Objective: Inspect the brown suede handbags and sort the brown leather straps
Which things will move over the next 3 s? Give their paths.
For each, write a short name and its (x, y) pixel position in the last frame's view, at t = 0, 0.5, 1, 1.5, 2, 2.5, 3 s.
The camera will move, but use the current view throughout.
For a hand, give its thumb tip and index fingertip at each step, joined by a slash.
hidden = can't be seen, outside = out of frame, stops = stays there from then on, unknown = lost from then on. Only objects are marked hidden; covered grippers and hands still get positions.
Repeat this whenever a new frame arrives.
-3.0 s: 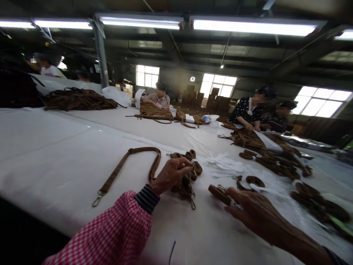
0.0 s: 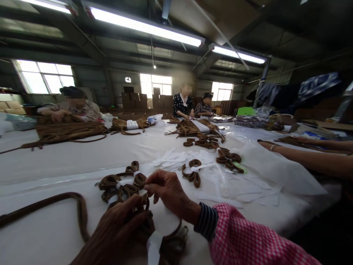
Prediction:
long brown strap with metal hooks: (51, 202) (37, 208) (16, 219) (18, 219) (13, 224) outside outside
folded brown strap with white band: (156, 240) (149, 255) outside outside outside outside outside
folded brown strap with white band: (192, 172) (193, 175) (173, 186) (155, 208) (158, 191) (142, 204) (142, 215)
right hand: (146, 188)/(148, 185) (200, 178)/(191, 180) (168, 179)/(164, 168) (170, 201)/(157, 205) (158, 202)/(158, 202) (147, 202)/(138, 206) (146, 201)/(150, 207)

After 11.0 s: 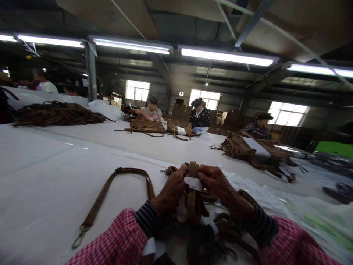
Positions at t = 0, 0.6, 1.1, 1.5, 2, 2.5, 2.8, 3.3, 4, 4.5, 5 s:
long brown strap with metal hooks: (132, 171) (144, 173) (122, 182) (139, 175) (136, 172) (132, 173) (131, 174) (131, 172) (128, 173) (131, 172) (133, 171)
folded brown strap with white band: (152, 249) (178, 256) (164, 262) (134, 239) hidden hidden hidden hidden hidden hidden hidden
folded brown strap with white band: (193, 188) (214, 185) hidden hidden hidden hidden hidden hidden hidden hidden hidden
folded brown strap with white band: hidden hidden hidden hidden (185, 180) (189, 173) (184, 178) (177, 178) (175, 184) hidden hidden
left hand: (192, 175)/(190, 176) (210, 160)/(208, 163) (160, 155)/(159, 163) (121, 137)/(124, 139) (178, 157)/(179, 156) (173, 162)/(172, 165) (174, 160)/(172, 165) (176, 161)/(171, 163) (173, 164)/(174, 160) (159, 148)/(155, 153) (168, 143)/(165, 152)
right hand: (195, 173)/(194, 179) (210, 154)/(213, 166) (202, 200)/(194, 187) (194, 242)/(180, 239) (186, 172)/(185, 173) (185, 167)/(183, 163) (180, 169)/(176, 160) (175, 163)/(173, 167) (185, 153)/(183, 156) (173, 177)/(170, 170) (178, 172)/(180, 172)

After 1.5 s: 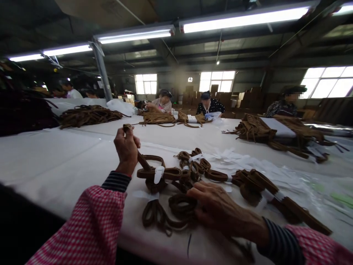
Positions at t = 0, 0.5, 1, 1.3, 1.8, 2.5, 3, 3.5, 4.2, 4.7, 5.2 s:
long brown strap with metal hooks: (152, 158) (149, 155) (146, 156) (145, 157) (145, 156) (142, 156) (145, 155) stops
folded brown strap with white band: hidden (194, 162) (198, 155) (192, 160) (185, 160) (183, 164) hidden hidden hidden hidden hidden
left hand: (132, 126)/(135, 128) (185, 141)/(186, 140) (181, 146)/(180, 149) (182, 144)/(181, 148) (183, 144)/(180, 147) (180, 147)/(181, 144) (164, 133)/(162, 138) (175, 129)/(173, 137) (182, 140)/(181, 145) stops
right hand: (202, 209)/(189, 206) (194, 155)/(194, 155) (194, 150)/(192, 147) (187, 152)/(184, 144) (182, 147)/(182, 151) (190, 136)/(189, 139) (180, 158)/(179, 153) (187, 155)/(189, 155) (177, 162)/(178, 157) (188, 144)/(185, 137) (183, 141)/(183, 143)

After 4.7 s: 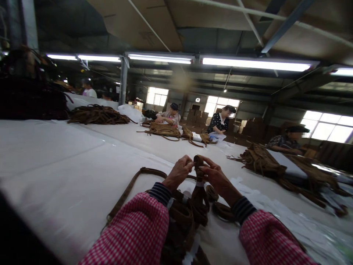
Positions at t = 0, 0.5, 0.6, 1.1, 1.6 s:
folded brown strap with white band: (200, 182) (196, 184) (196, 184) (192, 184) (192, 184)
right hand: (200, 167)/(197, 157) (196, 162)/(194, 164) (197, 161)/(195, 166) (195, 160)/(197, 160) (203, 165)/(201, 166)

